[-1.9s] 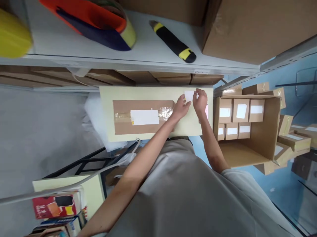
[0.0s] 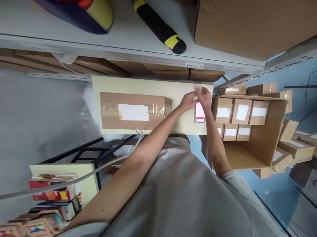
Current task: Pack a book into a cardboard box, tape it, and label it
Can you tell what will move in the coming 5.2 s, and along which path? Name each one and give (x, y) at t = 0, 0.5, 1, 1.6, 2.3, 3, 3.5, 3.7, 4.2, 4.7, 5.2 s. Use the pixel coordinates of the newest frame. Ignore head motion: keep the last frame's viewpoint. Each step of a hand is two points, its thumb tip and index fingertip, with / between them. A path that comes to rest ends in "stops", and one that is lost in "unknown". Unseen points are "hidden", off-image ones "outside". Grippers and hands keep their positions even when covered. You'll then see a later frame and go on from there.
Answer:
white shipping label: (193, 92) (205, 92) (205, 91) (206, 94) (206, 93) (209, 96) (208, 94) (176, 97) (97, 123) (25, 136) outside
left hand: (199, 99)/(201, 95) (195, 103)/(198, 93) (192, 103)/(199, 92) (193, 104)/(200, 94) (195, 98)/(200, 90) (193, 100)/(199, 92) (197, 91)/(197, 86) (173, 102)/(182, 105) (96, 127)/(120, 121) (42, 131)/(76, 127) (21, 142)/(68, 133)
right hand: (197, 86)/(198, 89) (214, 87)/(212, 90) (214, 90)/(212, 91) (215, 94)/(213, 96) (214, 93)/(211, 94) (219, 96)/(217, 97) (213, 99)/(210, 99) (177, 111)/(175, 109) (117, 136)/(120, 116) (59, 158)/(82, 123) (46, 160)/(64, 124)

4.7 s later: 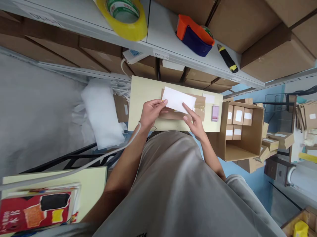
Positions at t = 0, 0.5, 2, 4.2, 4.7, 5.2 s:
white shipping label: (179, 100) (184, 92) (182, 109) (155, 108) (167, 112) (180, 106)
left hand: (172, 101)/(168, 106) (177, 103)/(175, 107) (186, 118)/(184, 119) (113, 94)/(115, 94) (102, 80)/(103, 75) (175, 106)/(172, 108)
right hand: (182, 118)/(179, 102) (180, 117)/(177, 100) (185, 116)/(185, 116) (164, 117)/(167, 122) (175, 114)/(178, 119) (179, 120)/(179, 122)

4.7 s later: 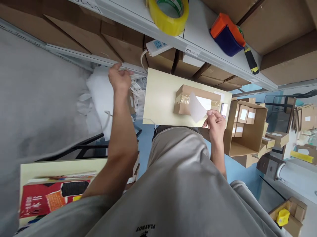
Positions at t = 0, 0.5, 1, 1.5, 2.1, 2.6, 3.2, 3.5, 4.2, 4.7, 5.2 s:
white shipping label: (197, 108) (204, 103) (205, 105) (209, 104) (210, 107) (208, 111) (201, 102) (201, 101) (200, 104) stops
left hand: (125, 71)/(126, 66) (202, 102)/(197, 104) (205, 104)/(197, 105) (209, 105)/(202, 106) (206, 107)/(196, 99) (201, 109)/(194, 109) (192, 98)/(191, 98) (193, 98)/(191, 98) (191, 101)/(191, 102) stops
right hand: (207, 110)/(206, 115) (203, 116)/(202, 118) (203, 121)/(202, 122) (216, 114)/(212, 116) (219, 117)/(216, 118) (220, 118)/(216, 119) (209, 101)/(213, 105) (209, 101)/(214, 106) (208, 104)/(210, 106) stops

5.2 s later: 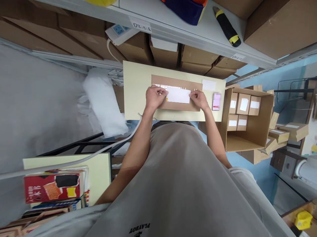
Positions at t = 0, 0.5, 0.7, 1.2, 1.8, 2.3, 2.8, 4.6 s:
right hand: (188, 94)/(190, 97) (188, 94)/(190, 97) (188, 94)/(190, 97) (189, 94)/(191, 97) (189, 94)/(190, 97) (187, 97)/(189, 98) (188, 94)/(187, 91) (193, 109)/(194, 105)

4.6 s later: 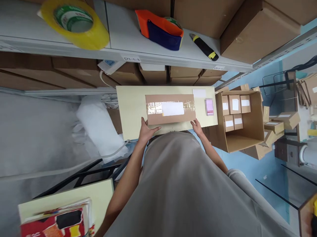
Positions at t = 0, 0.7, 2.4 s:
taped cardboard box: (171, 109) (172, 115) (253, 131)
white shipping label: (173, 109) (174, 99) hidden
right hand: (189, 118)/(189, 114) (194, 120)/(196, 114) (246, 148)/(239, 148)

